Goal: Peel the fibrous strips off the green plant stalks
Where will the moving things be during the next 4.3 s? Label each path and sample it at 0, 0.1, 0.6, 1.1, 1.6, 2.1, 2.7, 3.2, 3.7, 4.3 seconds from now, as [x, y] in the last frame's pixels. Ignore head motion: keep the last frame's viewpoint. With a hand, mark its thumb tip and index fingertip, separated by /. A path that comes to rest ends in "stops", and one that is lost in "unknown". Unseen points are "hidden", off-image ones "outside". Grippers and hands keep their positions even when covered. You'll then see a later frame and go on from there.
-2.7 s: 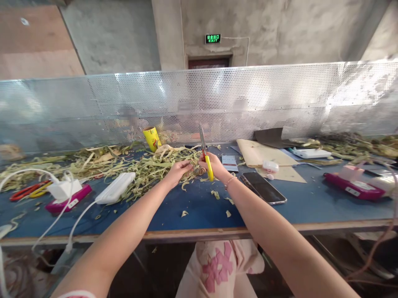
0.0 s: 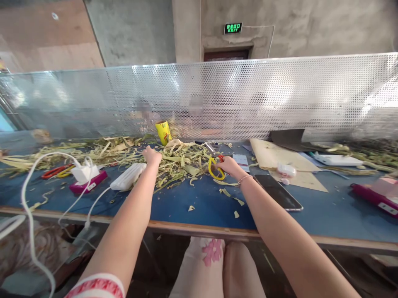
yellow and red scissors: [215, 161] [215, 163] [216, 167] [230, 168] stops
tan dried husk: [174, 144] [174, 144] [174, 144] [180, 143] [182, 142] [177, 121] [176, 142] stops
wide pale green husk strip: hidden hidden hidden hidden hidden hidden hidden [190, 133] [206, 148] [207, 158]
left hand: [158, 154]/[150, 147] [159, 154]/[151, 145] [182, 162]/[181, 157] [176, 149]/[177, 148] [174, 145]/[177, 139] [167, 125]/[172, 116] [187, 148]/[188, 147] [186, 133]/[187, 132] [199, 153]/[200, 150] [203, 166]/[204, 161]
right hand: [215, 166]/[221, 166] [216, 167]/[221, 168] [217, 166]/[222, 164] [216, 163]/[216, 160] [207, 164]/[205, 166] [210, 163]/[206, 165] [209, 164]/[205, 166] [211, 162]/[205, 163] [208, 156]/[212, 142] [215, 152]/[214, 156]

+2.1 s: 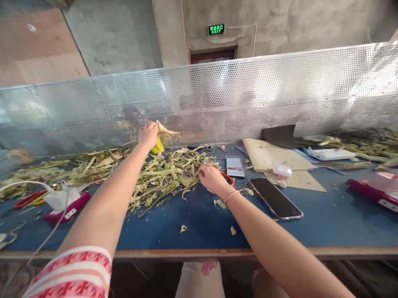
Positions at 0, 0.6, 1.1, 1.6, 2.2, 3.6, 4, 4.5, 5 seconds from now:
tan dried husk: [165, 130] [166, 152] stops
wide pale green husk strip: hidden hidden [181, 142] [197, 157] [198, 169] [192, 180] [192, 181] [194, 182] [199, 184]
left hand: [154, 136]/[159, 126] [179, 156]/[181, 155] [176, 142]/[177, 140] [190, 164]/[191, 161] [195, 178]/[196, 172] [197, 168]/[193, 177] [193, 168]/[195, 169] [194, 172]/[198, 170] [196, 173]/[199, 173]
right hand: [203, 173]/[199, 175] [202, 174]/[198, 176] [203, 172]/[198, 174] [199, 166]/[203, 150] [206, 162]/[207, 166] [200, 168]/[197, 168] [199, 169]/[197, 171] [200, 171]/[199, 174] [201, 173]/[201, 177]

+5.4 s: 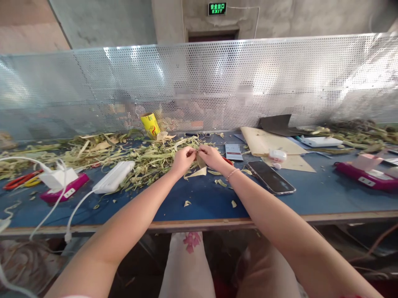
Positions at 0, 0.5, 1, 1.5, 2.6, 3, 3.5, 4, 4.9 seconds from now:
wide pale green husk strip: [200, 166] [199, 164] [197, 164] [196, 164] [194, 160] [195, 154] [194, 162] [194, 164] [197, 169]

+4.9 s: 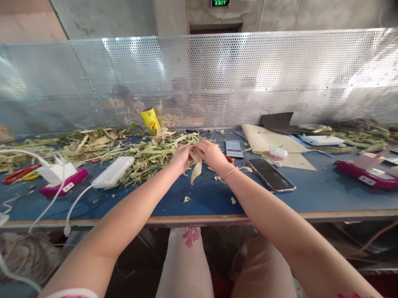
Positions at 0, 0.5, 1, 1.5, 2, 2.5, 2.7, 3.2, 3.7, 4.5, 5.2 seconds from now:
wide pale green husk strip: [197, 166] [193, 161] [197, 162] [191, 158] [193, 158] [193, 160] [193, 161] [192, 161] [192, 163] [192, 160] [193, 156]

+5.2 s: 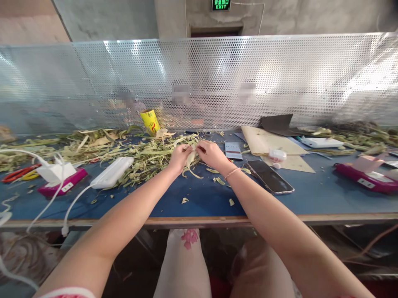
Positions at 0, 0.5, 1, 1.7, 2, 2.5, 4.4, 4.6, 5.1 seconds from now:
right hand: [198, 149]/[196, 152] [199, 147]/[198, 150] [196, 148]/[196, 152] [190, 151]/[195, 155] [192, 153]/[196, 156] [194, 149]/[197, 154] [196, 149]/[196, 149] stops

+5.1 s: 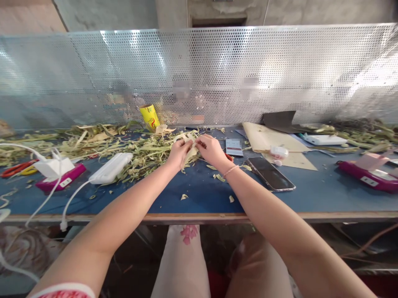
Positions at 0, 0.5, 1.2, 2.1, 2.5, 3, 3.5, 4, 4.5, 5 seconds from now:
wide pale green husk strip: [191, 152] [192, 154] [189, 152] [195, 150] [193, 153] [193, 150] [201, 150] [200, 150] [195, 145] [194, 144]
left hand: [195, 140]/[192, 145] [196, 142]/[190, 148] [195, 141]/[191, 145] [194, 142]/[192, 143] [192, 143]/[191, 144] [193, 142]/[191, 144] [206, 154]/[203, 149] [207, 152]/[204, 146] [203, 153]/[200, 147] [200, 151]/[198, 146]

